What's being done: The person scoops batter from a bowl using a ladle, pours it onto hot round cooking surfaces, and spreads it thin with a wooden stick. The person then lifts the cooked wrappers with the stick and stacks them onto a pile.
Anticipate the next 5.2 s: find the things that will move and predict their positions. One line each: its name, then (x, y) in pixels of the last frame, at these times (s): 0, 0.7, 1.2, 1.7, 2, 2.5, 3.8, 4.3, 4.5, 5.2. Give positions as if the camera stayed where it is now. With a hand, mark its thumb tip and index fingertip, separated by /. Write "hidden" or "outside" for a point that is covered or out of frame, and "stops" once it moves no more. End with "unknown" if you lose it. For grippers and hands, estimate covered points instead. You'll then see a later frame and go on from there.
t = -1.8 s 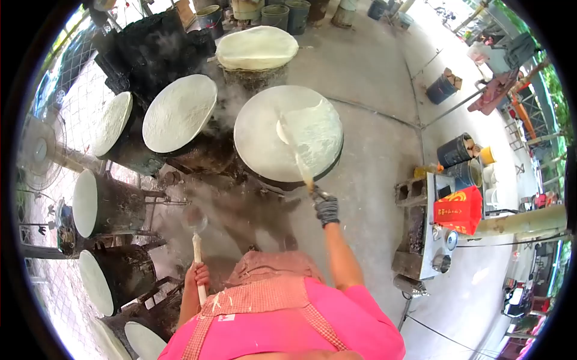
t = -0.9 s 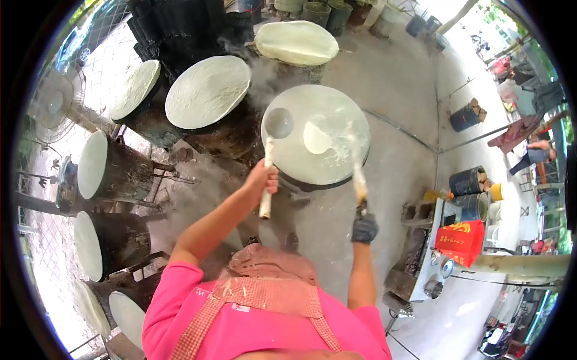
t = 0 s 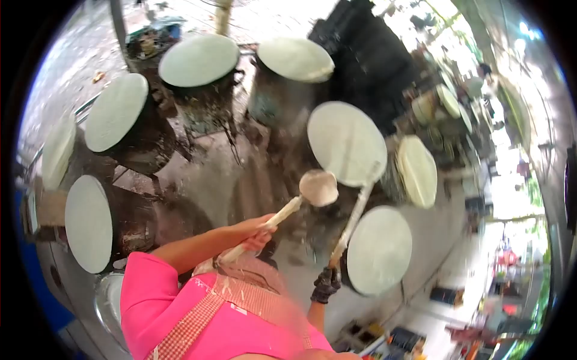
metal ladle with pale handle: (288, 209) (244, 139) (243, 112) (243, 105) (242, 100) (256, 103) (236, 158) (157, 339) (164, 329) hidden
long flat wooden spreading stick: (354, 216) (291, 88) (279, 86) (277, 83) (295, 13) (455, 63) (345, 70) (117, 279) (136, 303) (90, 335)
thin round cooked wrapper: (295, 59) (295, 59) (295, 59) (293, 56) (299, 43) (403, 50) hidden hidden hidden hidden
left hand: (277, 228)/(280, 225) (240, 148)/(243, 150) (241, 117)/(242, 120) (238, 110)/(239, 113) (240, 105)/(240, 107) (249, 108)/(248, 110) (238, 167)/(243, 170) (173, 340)/(164, 336) (171, 330)/(170, 328) unknown
right hand: (330, 267)/(329, 264) (327, 109)/(329, 105) (307, 77)/(302, 71) (306, 69)/(305, 69) (325, 29)/(327, 29) (423, 68)/(422, 71) (346, 99)/(342, 101) (122, 253)/(118, 244) (129, 289)/(123, 279) (99, 308)/(96, 299)

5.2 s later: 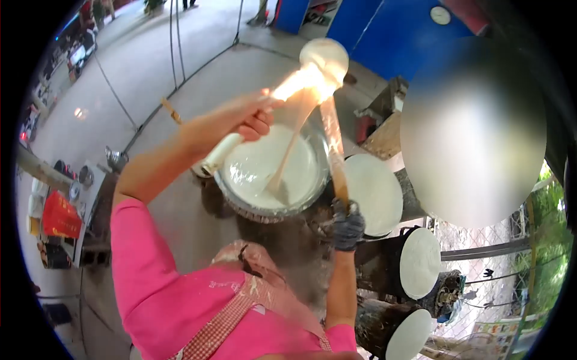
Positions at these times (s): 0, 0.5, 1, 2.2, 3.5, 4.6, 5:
metal ladle with pale handle: (284, 92) (311, 151) (380, 336) outside outside outside outside
long flat wooden spreading stick: (334, 148) (333, 204) (353, 358) outside outside outside outside
left hand: (277, 96)/(278, 105) (303, 153)/(294, 155) (380, 333)/(378, 338) outside outside outside outside
right hand: (340, 204)/(347, 206) (336, 255)/(336, 253) outside outside outside stops

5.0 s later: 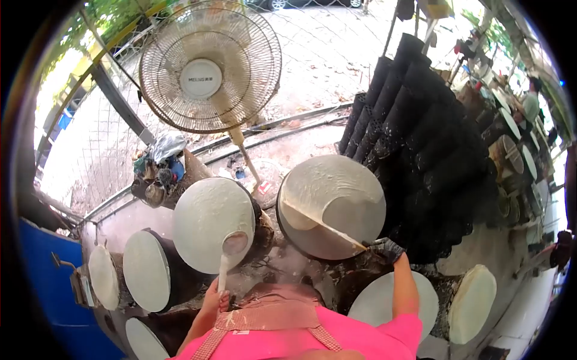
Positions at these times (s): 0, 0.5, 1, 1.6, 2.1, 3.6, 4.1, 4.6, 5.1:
metal ladle with pale handle: (224, 266) (220, 273) (204, 278) (184, 293) (198, 295) (200, 283) (248, 238) (271, 252) (217, 296)
long flat wooden spreading stick: (326, 226) (328, 222) (359, 271) (310, 268) (290, 264) (383, 223) (352, 251) (316, 267) (280, 273)
left hand: (229, 293)/(224, 275) (226, 300)/(219, 282) (205, 302)/(203, 283) (179, 315)/(183, 297) (191, 314)/(197, 300) (193, 295)/(196, 297) (244, 247)/(240, 254) (272, 262)/(273, 263) (218, 300)/(218, 309)
right hand: (371, 242)/(366, 237) (368, 231)/(363, 225) (394, 319)/(390, 309) (299, 298)/(307, 297) (301, 284)/(311, 282) (373, 254)/(373, 255) (352, 275)/(357, 275) (313, 304)/(319, 303) (296, 305)/(296, 302)

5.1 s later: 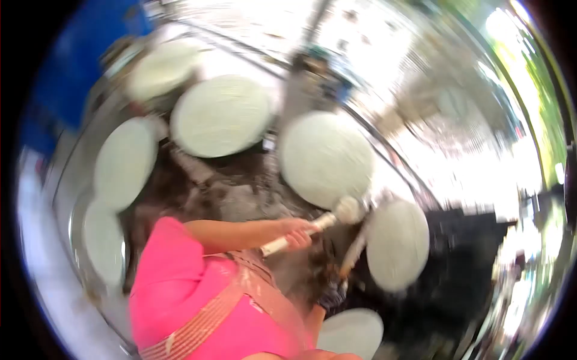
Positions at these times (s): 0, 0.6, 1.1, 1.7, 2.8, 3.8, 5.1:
metal ladle with pale handle: (321, 222) (136, 257) (91, 208) (96, 204) (101, 267) (140, 233) (126, 242)
long flat wooden spreading stick: (355, 249) (194, 179) (129, 182) (123, 181) (118, 185) (218, 185) outside
thin round cooked wrapper: (222, 116) (222, 116) (222, 116) (222, 116) (222, 116) (222, 116) (244, 46)
left hand: (314, 225)/(308, 232) (139, 264)/(141, 266) (94, 209)/(95, 213) (101, 203)/(103, 209) (103, 275)/(103, 281) (138, 243)/(144, 237) (127, 251)/(128, 246)
right hand: (340, 280)/(338, 278) (224, 217)/(230, 217) (154, 209)/(154, 199) (146, 199)/(153, 199) (136, 201)/(145, 202) (249, 226)/(258, 221) (252, 16)/(265, 14)

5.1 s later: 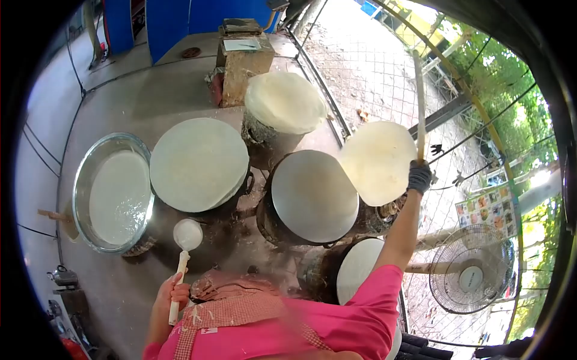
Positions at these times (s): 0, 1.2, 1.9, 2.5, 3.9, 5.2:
metal ladle with pale handle: (182, 265) (168, 240) (155, 244) (113, 237) (67, 219) (332, 163)
long flat wooden spreading stick: (420, 108) (354, 99) (311, 94) (120, 217) (126, 208) (343, 212)
thin round cooked wrapper: (379, 163) (284, 101) stops
left hand: (178, 273)/(183, 270) (165, 253)/(169, 264) (153, 254)/(160, 248) (113, 238)/(114, 240) (69, 242)/(72, 236) (316, 176)/(326, 163)
right hand: (412, 160)/(418, 162) (324, 112)/(322, 115) (303, 121)/(313, 123) (132, 201)/(139, 197) (173, 253)/(178, 250) (334, 245)/(336, 242)

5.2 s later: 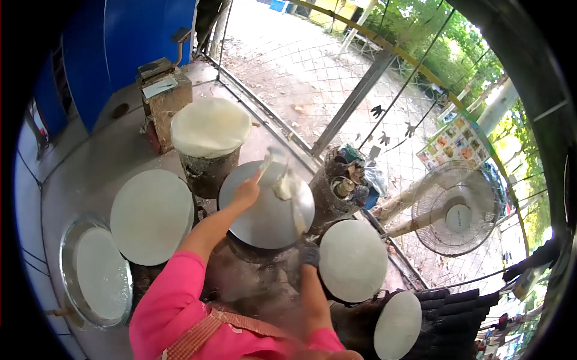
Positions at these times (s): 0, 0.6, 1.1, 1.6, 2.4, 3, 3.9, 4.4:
metal ladle with pale handle: (263, 168) (200, 225) (201, 227) (203, 252) (196, 277) (192, 293) (159, 307) (156, 309)
long flat wooden spreading stick: (297, 209) (268, 199) (298, 197) (264, 198) (265, 210) (268, 215) (239, 247) (273, 258)
left hand: (254, 186)/(258, 170) (193, 249)/(193, 230) (195, 250)/(192, 232) (206, 276)/(199, 258) (202, 297)/(198, 286) (198, 310)/(194, 299) (156, 327)/(159, 313) (152, 329)/(155, 330)
right hand: (302, 243)/(303, 240) (281, 227)/(285, 226) (294, 221)/(292, 219) (293, 226)/(291, 223) (298, 217)/(293, 218) (309, 221)/(304, 216) (252, 284)/(258, 284) (270, 275)/(275, 276)

